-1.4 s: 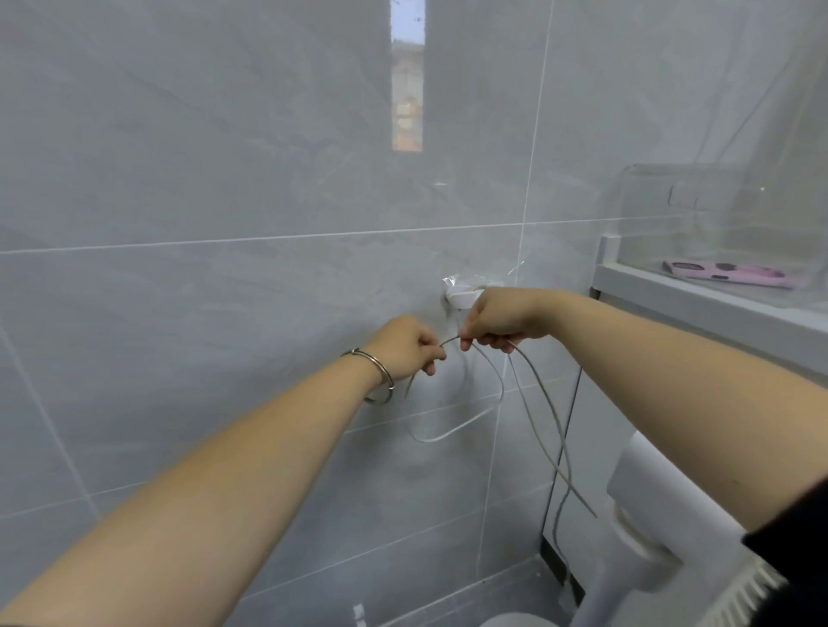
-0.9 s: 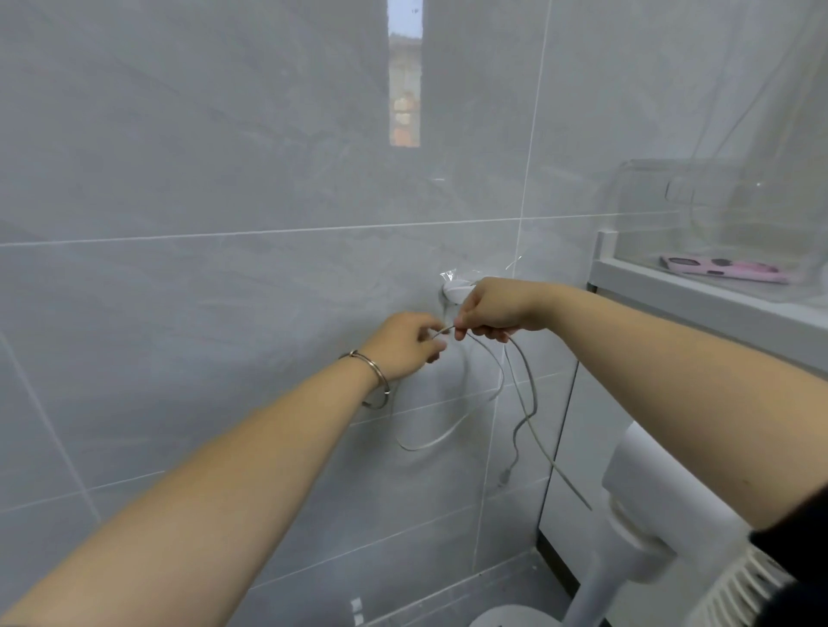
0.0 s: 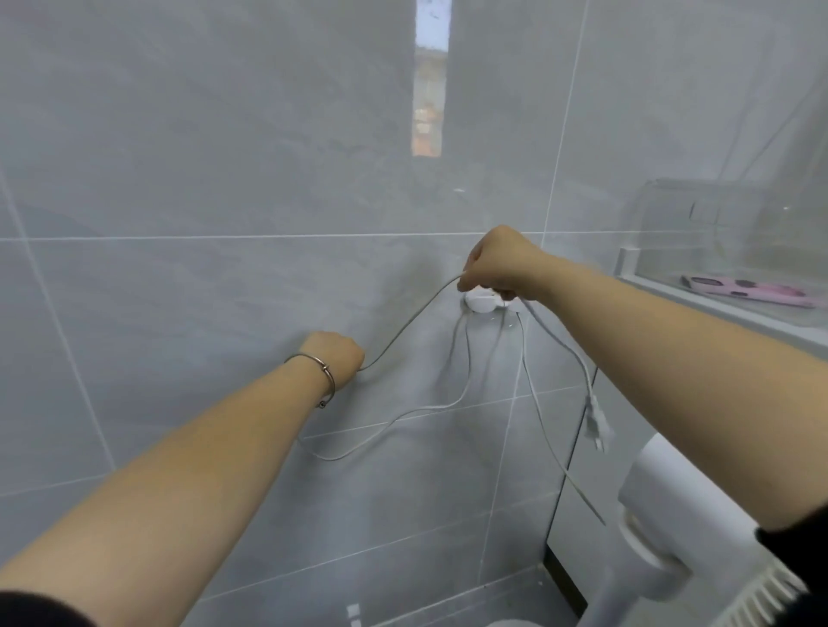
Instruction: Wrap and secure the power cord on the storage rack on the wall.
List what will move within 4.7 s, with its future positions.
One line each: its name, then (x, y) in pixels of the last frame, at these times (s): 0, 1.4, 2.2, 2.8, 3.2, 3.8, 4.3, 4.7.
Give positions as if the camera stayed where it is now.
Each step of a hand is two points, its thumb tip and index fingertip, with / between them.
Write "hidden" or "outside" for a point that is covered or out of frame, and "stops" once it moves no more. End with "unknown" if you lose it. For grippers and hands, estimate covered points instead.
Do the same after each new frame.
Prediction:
white power cord with plug: (459, 398) (484, 359) (515, 327) (524, 325) (527, 272) (522, 302) (485, 248) (449, 289)
left hand: (336, 352)/(341, 357) (468, 338)/(469, 329) (501, 335)/(507, 322) (487, 325)/(494, 311) (469, 319)/(484, 316) (530, 323)/(540, 320) (462, 293)/(475, 304) (411, 323)/(411, 328)
right hand: (468, 286)/(477, 285) (540, 330)/(533, 332) (538, 332)/(519, 342) (551, 284)/(551, 292) (526, 250)/(546, 268) (529, 228)/(515, 251) (509, 364)/(483, 352) (513, 351)/(530, 348)

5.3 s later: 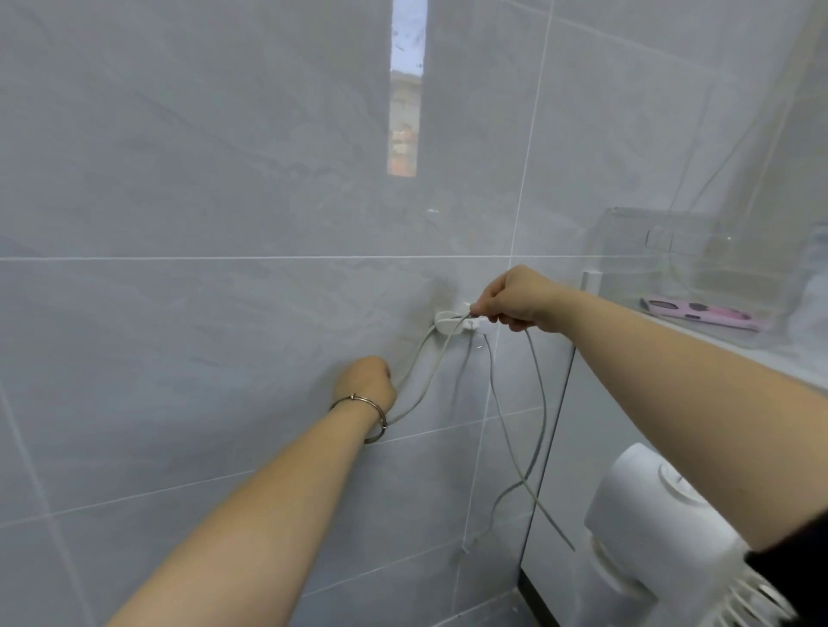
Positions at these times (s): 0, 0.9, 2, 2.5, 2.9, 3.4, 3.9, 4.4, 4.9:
white power cord with plug: (422, 346) (403, 309) (410, 373) (429, 355) (437, 343) (474, 350) (479, 346) (491, 343) (494, 304)
left hand: (379, 381)/(384, 377) (380, 354)/(380, 337) (335, 393)/(338, 389) (412, 373)/(400, 375) (443, 362)/(435, 374) (467, 357)/(480, 359) (468, 348)/(483, 343) (437, 322)/(443, 306) (447, 328)/(469, 302)
right hand: (472, 314)/(478, 320) (429, 309)/(436, 310) (450, 357)/(449, 360) (476, 338)/(471, 341) (515, 355)/(509, 358) (511, 355)/(500, 362) (484, 364)/(480, 362) (516, 314)/(513, 319) (495, 287)/(519, 301)

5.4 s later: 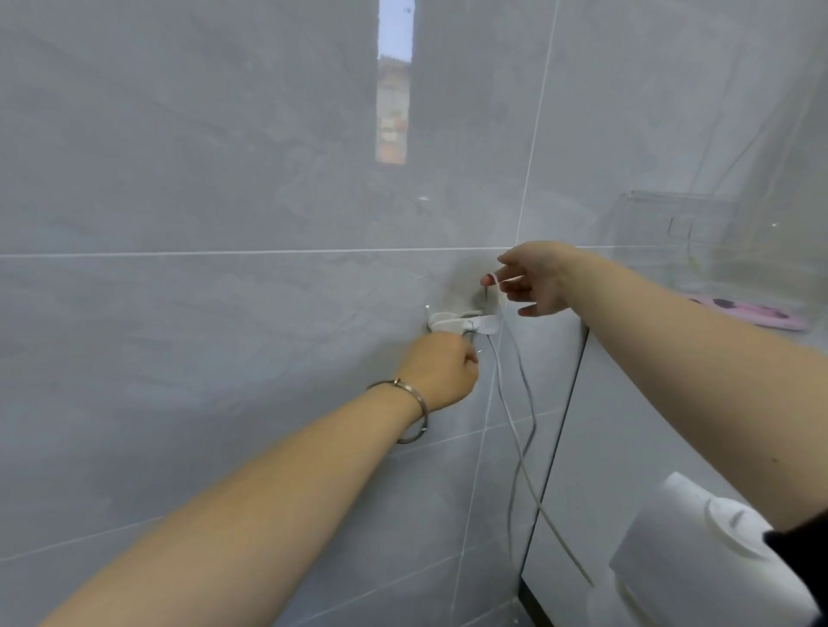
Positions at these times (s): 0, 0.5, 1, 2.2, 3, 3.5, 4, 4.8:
white power cord with plug: (497, 297) (468, 286) (416, 316) (401, 286) (418, 345) (426, 353) (467, 316) (479, 344)
left hand: (467, 350)/(476, 357) (456, 313)/(468, 331) (374, 320)/(387, 318) (370, 343)/(381, 354) (375, 348)/(379, 350) (392, 365)/(398, 364) (432, 369)/(440, 382) (461, 381)/(488, 354)
right hand: (500, 266)/(485, 287) (500, 310)/(488, 323) (523, 322)/(522, 327) (457, 79)/(386, 133) (494, 320)/(480, 316) (485, 326)/(463, 312) (522, 338)/(519, 346) (509, 347)/(488, 381)

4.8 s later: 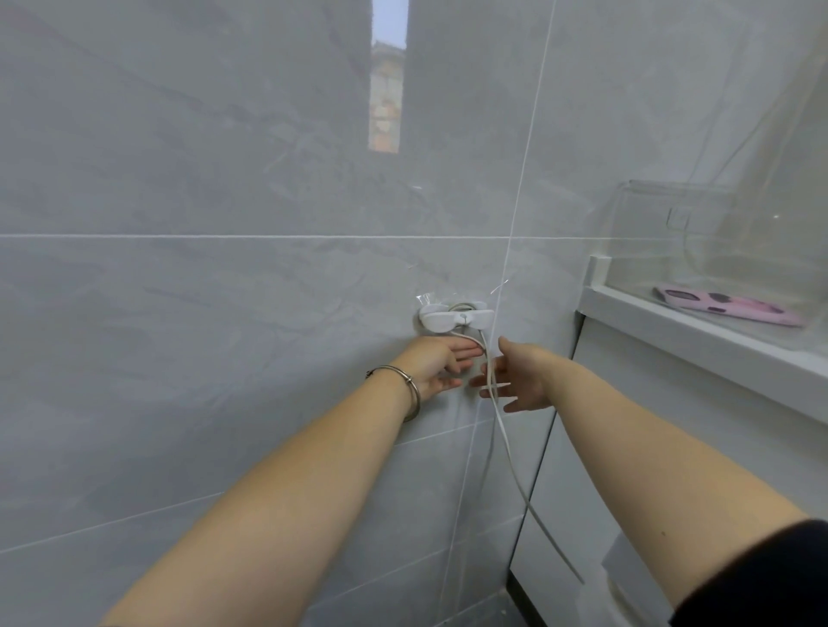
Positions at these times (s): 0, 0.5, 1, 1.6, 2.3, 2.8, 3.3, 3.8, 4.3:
white power cord with plug: (471, 336) (465, 307) (467, 303) (473, 284) (464, 295) (431, 272) (395, 314) (384, 326) (402, 325)
left hand: (452, 375)/(480, 347) (451, 355)/(465, 335) (416, 340)/(437, 288) (428, 333)/(450, 299) (479, 327)/(480, 347) (364, 320)/(382, 323) (341, 353)/(347, 361) (335, 361)/(340, 368) (331, 355)/(336, 349)
right hand: (501, 340)/(480, 375) (501, 332)/(500, 338) (484, 294)/(514, 294) (478, 245)/(471, 258) (473, 263)/(462, 266) (485, 346)/(488, 351) (446, 126)/(439, 117) (439, 329)/(430, 322) (481, 332)/(463, 291)

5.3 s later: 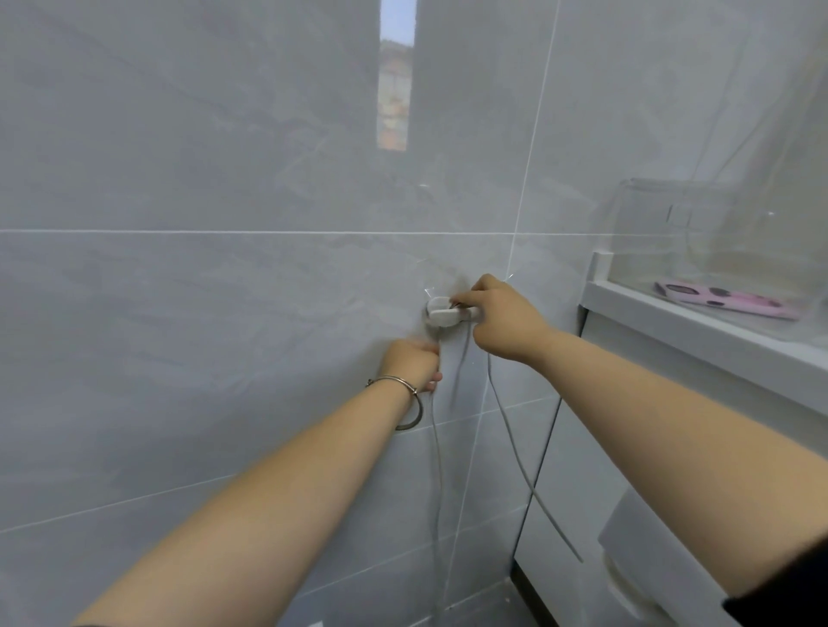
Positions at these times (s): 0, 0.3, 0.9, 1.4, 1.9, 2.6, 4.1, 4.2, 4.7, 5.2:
white power cord with plug: (437, 336) (466, 298) (490, 333) (469, 298) (486, 282) (491, 306) (427, 312) (429, 312) (418, 297) (422, 296)
left hand: (432, 360)/(446, 350) (459, 364)/(469, 349) (475, 350)/(485, 330) (462, 345)/(471, 326) (456, 346)/(473, 334) (495, 335)/(507, 328) (372, 328)/(366, 341) (373, 326)/(366, 341) (372, 301)/(371, 319) (370, 299)/(368, 317)
right hand: (485, 322)/(452, 294) (523, 302)/(511, 277) (510, 364)/(498, 372) (528, 283)/(537, 285) (501, 256)/(486, 264) (490, 273)/(480, 278) (478, 290)/(479, 287) (472, 308)/(478, 302) (478, 318)/(470, 312) (510, 425)/(475, 404)

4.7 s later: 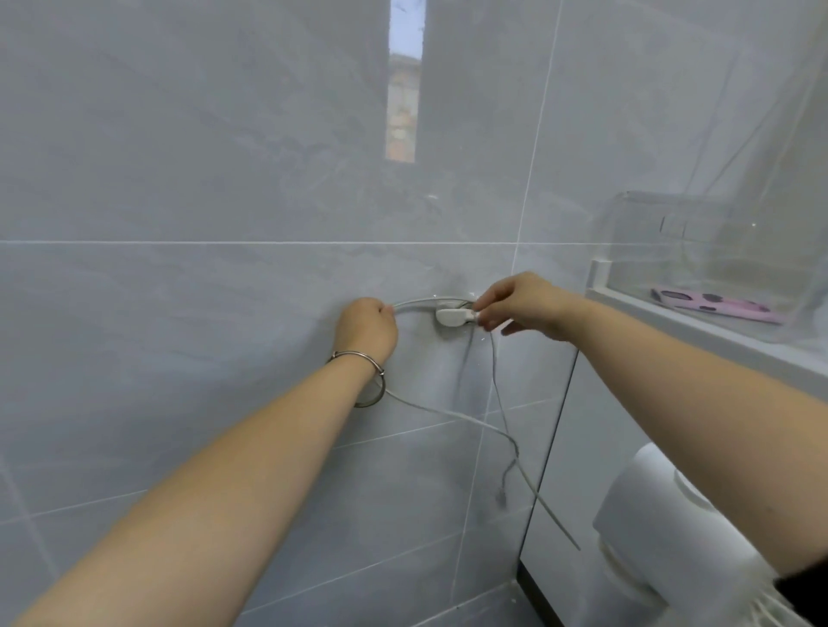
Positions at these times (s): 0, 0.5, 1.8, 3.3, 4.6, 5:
white power cord with plug: (427, 301) (431, 301) (422, 307) (438, 336) (470, 334) (487, 332)
left hand: (384, 305)/(383, 322) (382, 303)/(380, 320) (383, 311)/(375, 330) (431, 347)/(428, 344) (471, 342)/(481, 344) (473, 335)/(490, 337)
right hand: (482, 321)/(474, 315) (512, 421)/(480, 401) (492, 321)/(475, 309) (490, 346)/(478, 304) (527, 354)/(522, 357) (511, 368)/(501, 368)

